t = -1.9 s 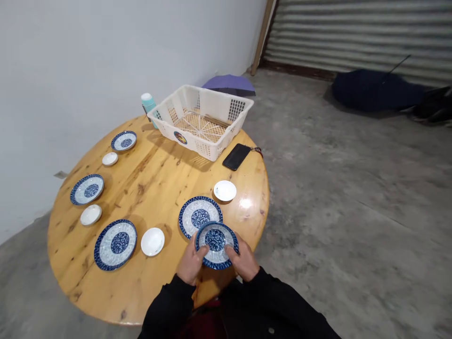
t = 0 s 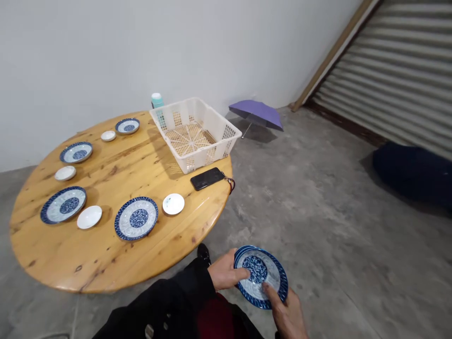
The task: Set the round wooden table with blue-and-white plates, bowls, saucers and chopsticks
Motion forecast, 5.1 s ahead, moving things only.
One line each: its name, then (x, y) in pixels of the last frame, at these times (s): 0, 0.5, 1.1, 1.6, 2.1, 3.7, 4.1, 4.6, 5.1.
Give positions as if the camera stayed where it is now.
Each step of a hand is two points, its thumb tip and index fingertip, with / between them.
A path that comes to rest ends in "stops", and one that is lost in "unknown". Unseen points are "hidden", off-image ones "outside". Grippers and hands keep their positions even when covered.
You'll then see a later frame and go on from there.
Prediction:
stack of blue-and-white bowls: (260, 276) (237, 184) (192, 126) (182, 127) (173, 131) hidden (174, 133) stops
right hand: (265, 280)/(260, 277) (237, 180)/(235, 184) (196, 126)/(195, 126) (187, 126)/(185, 124) (178, 130)/(176, 128) unknown

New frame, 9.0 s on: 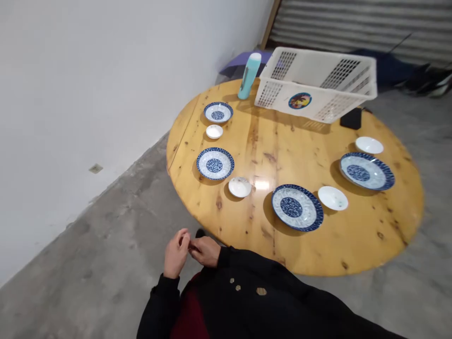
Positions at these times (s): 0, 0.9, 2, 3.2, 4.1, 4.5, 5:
blue-and-white plate: (218, 113) (218, 113) (220, 97) (217, 164) (217, 163) (217, 160) (204, 175)
left hand: (187, 234)/(189, 231) (193, 129)/(193, 134) (204, 100)/(204, 105) (206, 148)/(200, 151) (211, 145)/(204, 147) (214, 144)/(209, 147) (204, 155)/(199, 159)
right hand: (191, 252)/(186, 251) (207, 196)/(206, 200) (209, 187)/(210, 194) (222, 173)/(218, 177) (223, 170)/(220, 179) (219, 169)/(216, 169) (206, 184)/(204, 188)

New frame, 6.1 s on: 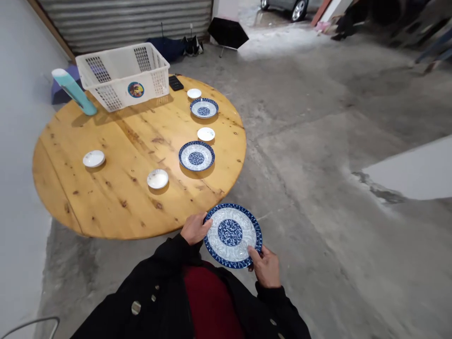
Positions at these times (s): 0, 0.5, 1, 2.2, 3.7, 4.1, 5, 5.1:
blue-and-white plate: (232, 235) (212, 179) (204, 159) (198, 158) (230, 176) (276, 169) (302, 129) (299, 122)
left hand: (211, 220)/(209, 226) (191, 174)/(193, 178) (185, 159)/(186, 162) (181, 159)/(178, 159) (212, 168)/(212, 171) (256, 162)/(255, 165) (285, 124)/(282, 130) (282, 117)/(279, 124)
right hand: (248, 245)/(250, 253) (227, 179)/(231, 186) (218, 158)/(222, 164) (211, 155)/(214, 153) unknown

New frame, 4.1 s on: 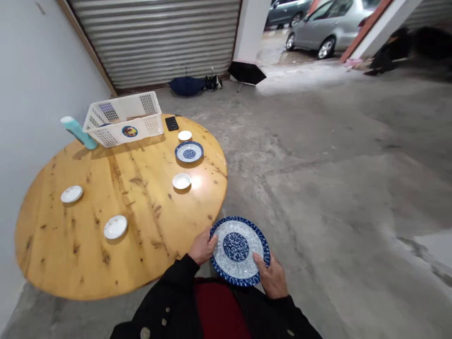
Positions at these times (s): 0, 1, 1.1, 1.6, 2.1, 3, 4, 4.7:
blue-and-white plate: (239, 250) (287, 198) (284, 188) (254, 164) (230, 143) (201, 144) (191, 154) (191, 153)
left hand: (216, 236)/(217, 237) (266, 188)/(263, 193) (262, 180)/(260, 185) (237, 163)/(238, 168) (219, 148)/(220, 151) (193, 152)/(197, 153) (184, 160)/(185, 163) (184, 160)/(184, 162)
right hand: (256, 253)/(254, 251) (300, 196)/(299, 203) (296, 186)/(295, 192) (262, 157)/(262, 163) (232, 136)/(232, 141) (204, 137)/(205, 140) (195, 146)/(193, 147) (195, 145)/(191, 145)

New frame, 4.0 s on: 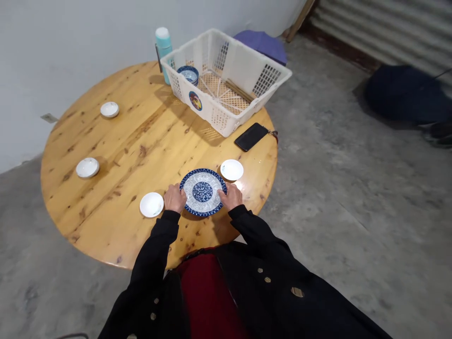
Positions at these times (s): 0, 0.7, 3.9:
blue-and-white plate: (203, 192) (205, 191) (385, 222)
left hand: (181, 190)/(183, 191) (184, 189)/(185, 189) (374, 209)/(348, 207)

